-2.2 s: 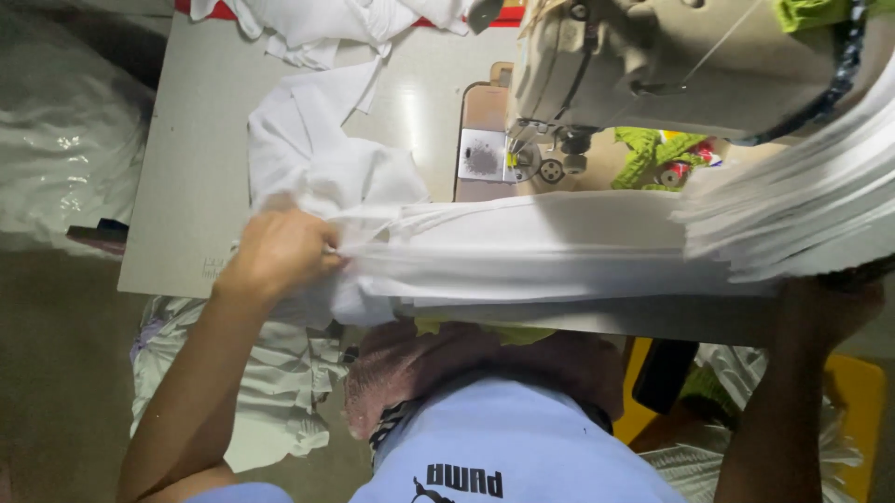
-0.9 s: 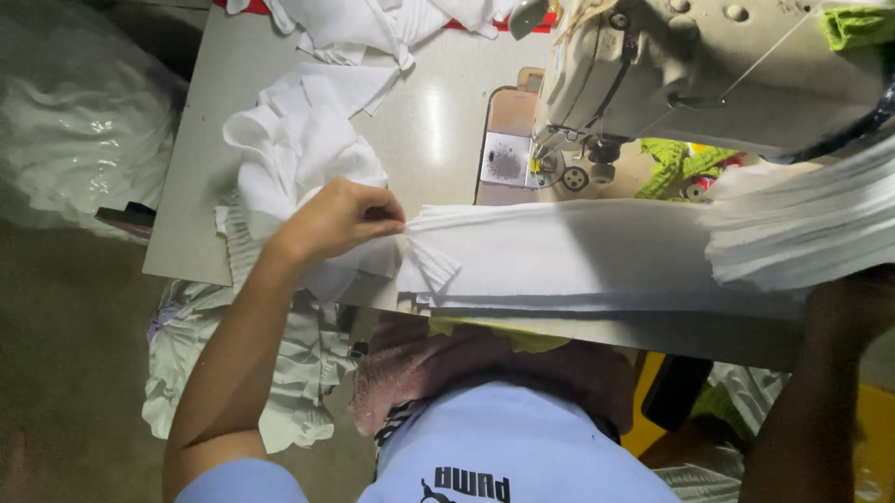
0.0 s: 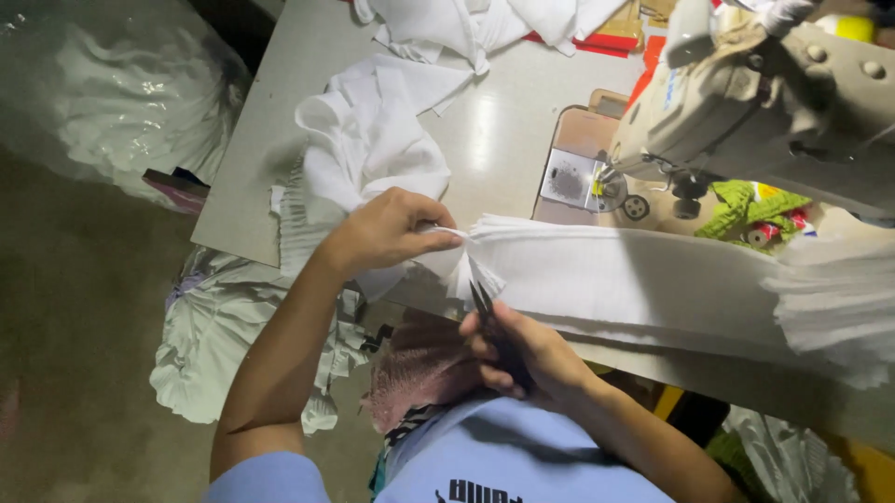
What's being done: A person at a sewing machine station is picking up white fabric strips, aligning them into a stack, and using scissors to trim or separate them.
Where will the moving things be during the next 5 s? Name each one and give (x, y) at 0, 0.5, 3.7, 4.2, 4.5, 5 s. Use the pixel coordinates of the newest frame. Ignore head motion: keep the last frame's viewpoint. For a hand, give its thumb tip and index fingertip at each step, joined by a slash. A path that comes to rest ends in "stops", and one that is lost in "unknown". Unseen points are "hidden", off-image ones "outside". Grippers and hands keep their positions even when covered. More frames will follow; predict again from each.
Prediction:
dark thread snips: (496, 333) (481, 288) hidden hidden hidden hidden
white fabric strip: hidden hidden (644, 288) (661, 322) (657, 282) (633, 291)
left hand: (458, 245)/(453, 242) (454, 247)/(451, 246) (414, 227)/(394, 205) (401, 255)/(410, 241) (441, 232)/(457, 216) (463, 239)/(462, 233)
right hand: (502, 301)/(468, 331) (483, 252)/(451, 277) outside unknown

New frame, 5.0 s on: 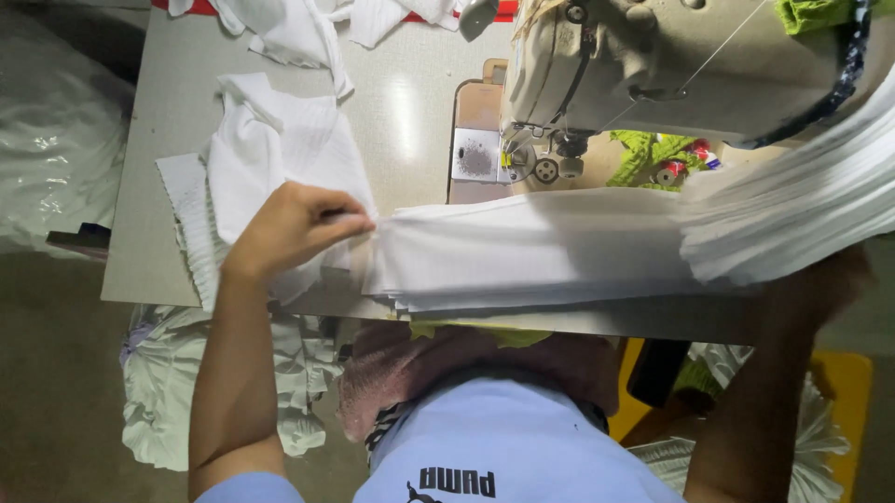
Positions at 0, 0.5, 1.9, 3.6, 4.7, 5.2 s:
dark thread snips: hidden (585, 272) (421, 205) hidden (552, 375) hidden
white fabric strip: (566, 249) (544, 240) (562, 232) stops
white fabric strip: hidden hidden (298, 205) (198, 28) (414, 333) (614, 330)
left hand: (369, 236)/(370, 230) (383, 232)/(368, 226) (334, 284)/(321, 255) (76, 124)/outside (344, 244)/(347, 177) (406, 358)/(388, 350)
right hand: (829, 241)/(831, 241) (584, 271)/(603, 256) (380, 238)/(400, 230) outside (467, 410)/(533, 386) (798, 336)/(801, 321)

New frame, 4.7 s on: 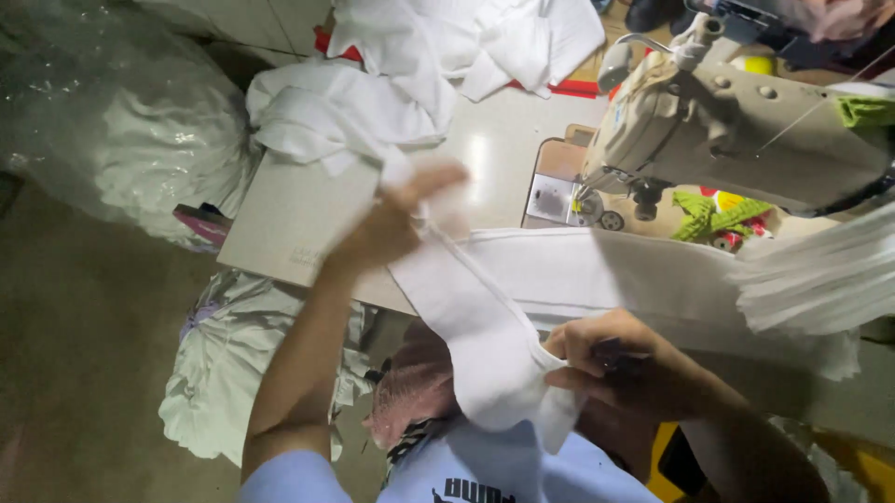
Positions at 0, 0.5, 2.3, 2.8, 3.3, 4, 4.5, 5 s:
dark thread snips: (625, 363) hidden (495, 278) hidden hidden (772, 389) (490, 299) (507, 287)
white fabric strip: (482, 335) (657, 384) (619, 280) (634, 268) hidden hidden hidden hidden
white fabric strip: hidden (373, 182) (337, 164) (658, 331) (631, 308) (615, 277) (617, 275) (621, 267)
white fabric strip: hidden hidden hidden (391, 162) (456, 180) (442, 174) (438, 176) (436, 179)
left hand: (446, 245)/(463, 191) (481, 349)/(463, 341) (458, 250)/(462, 249) (491, 305)/(474, 300) (462, 267)/(462, 268) (468, 242)/(464, 240) (462, 244)/(465, 243) (468, 253)/(472, 250)
right hand: (545, 384)/(607, 371) (848, 425)/(851, 412) (499, 248)/(475, 272) (812, 370)/(834, 352) (880, 335)/(874, 333) (809, 415)/(779, 349) (491, 262)/(463, 290) (514, 256)/(483, 275)

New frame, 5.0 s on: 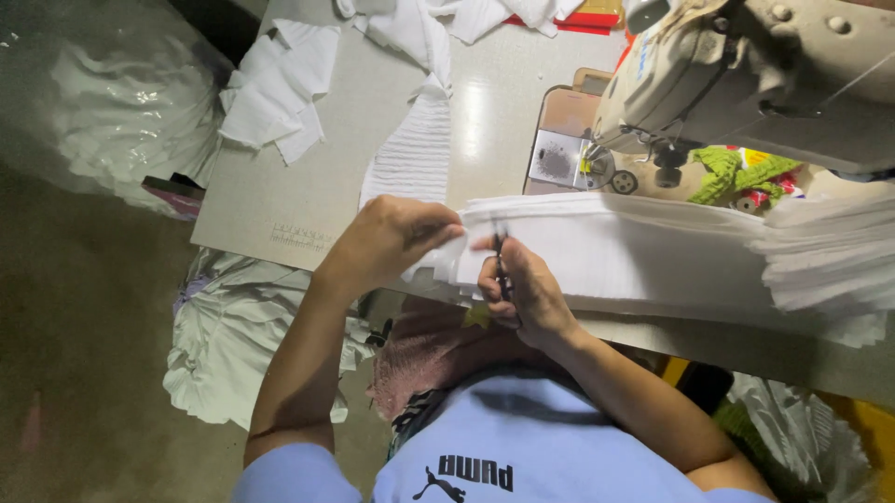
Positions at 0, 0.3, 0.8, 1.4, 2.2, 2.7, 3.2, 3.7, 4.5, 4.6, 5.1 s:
dark thread snips: (502, 268) (697, 309) hidden hidden hidden (680, 298) (482, 278) (486, 278) hidden hidden hidden
white fabric strip: (415, 147) (557, 299) (606, 279) (611, 273) (606, 257) (611, 255) (618, 257) (625, 261) (630, 241) hidden hidden
white fabric strip: hidden hidden (358, 113) (354, 105) (341, 87) (350, 94) (346, 104) (350, 106) (632, 296) (631, 279) (620, 252)
left hand: (456, 234)/(462, 229) (461, 305)/(451, 294) (486, 223)/(467, 228) (474, 258)/(460, 246) (441, 233)/(449, 215) (447, 239)/(440, 227) (449, 235)/(450, 234) (445, 238)/(449, 236) (440, 267)/(420, 269) (443, 237)/(424, 243) (445, 225)/(439, 214)
right hand: (510, 235)/(476, 253) (667, 310)/(668, 302) (856, 268)/(885, 264) outside (764, 307)/(796, 289) (664, 301)/(633, 262) (487, 241)/(457, 275) (491, 247)/(468, 284) outside (862, 273)/(872, 269) (832, 291)/(837, 271)

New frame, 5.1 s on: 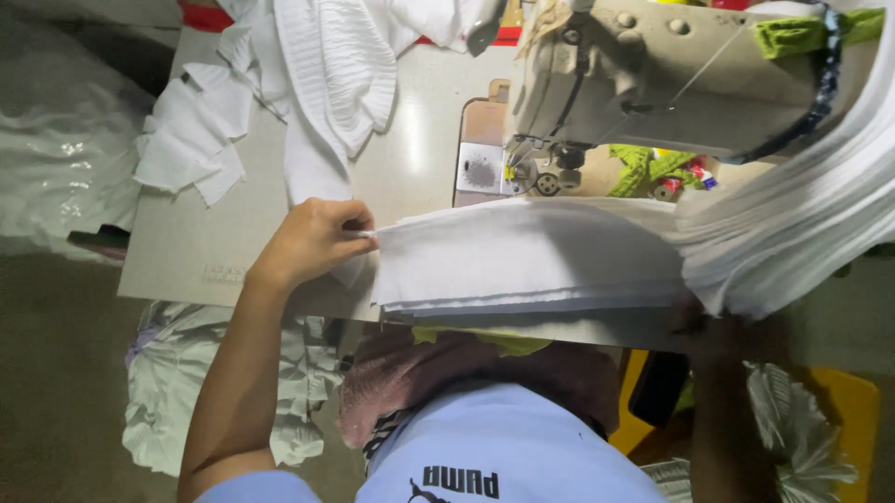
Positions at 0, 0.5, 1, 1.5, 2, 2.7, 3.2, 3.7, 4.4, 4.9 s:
dark thread snips: hidden (569, 257) (398, 299) (445, 302) hidden hidden hidden (435, 310) (430, 273) hidden
white fabric strip: (552, 251) (533, 252) (538, 251) (533, 257) (533, 257) hidden hidden hidden hidden hidden
white fabric strip: (310, 126) (299, 131) (302, 142) (356, 180) (613, 324) (561, 254) (546, 258) (541, 256) (560, 251) (560, 251)
white fabric strip: hidden hidden hidden hidden hidden (282, 165) (276, 157) (270, 168) (278, 187) (558, 331)
left hand: (374, 247)/(367, 238) (348, 250)/(352, 235) (349, 261)/(349, 245) (392, 322)/(393, 302) (419, 297)/(401, 298) (394, 237)/(376, 246) (368, 251)/(364, 244) (359, 253)/(359, 245) (381, 294)/(378, 283) (421, 269)/(425, 273)
right hand: (739, 267)/(742, 247) (556, 258)/(575, 248) (394, 262)/(376, 298) (410, 333)/(416, 291) (792, 335)/(794, 310) (772, 219)/(781, 233) (761, 295)/(763, 274) (434, 275)/(408, 311) (392, 303)/(399, 275) (687, 404)/(685, 380)

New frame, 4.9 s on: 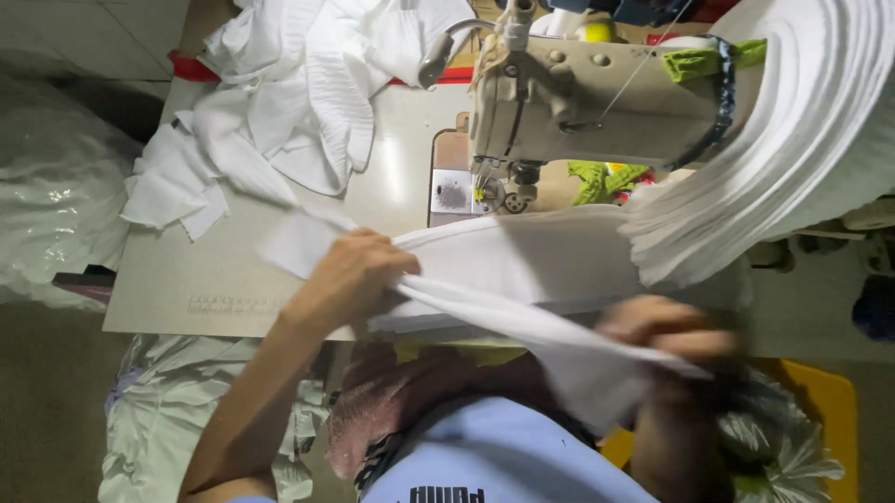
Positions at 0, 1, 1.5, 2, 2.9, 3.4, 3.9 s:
dark thread snips: hidden hidden hidden (537, 262) (394, 304) (430, 308) (446, 327)
white fabric strip: (538, 328) (542, 282) (540, 263) (513, 269) (528, 268) stops
white fabric strip: (245, 161) (293, 176) (294, 183) (286, 170) (273, 198) (326, 250) (341, 288)
left hand: (409, 281)/(412, 285) (371, 284)/(350, 285) (375, 252)/(369, 268) (351, 268)/(351, 251) (344, 278)/(347, 275) (388, 389)/(396, 371) (419, 419)/(417, 423)
right hand: (654, 377)/(651, 357) (748, 228)/(744, 254) (738, 245)/(729, 236) (551, 272)/(537, 239) (387, 269)/(370, 299) (390, 323)/(422, 325) (414, 352)/(440, 345)

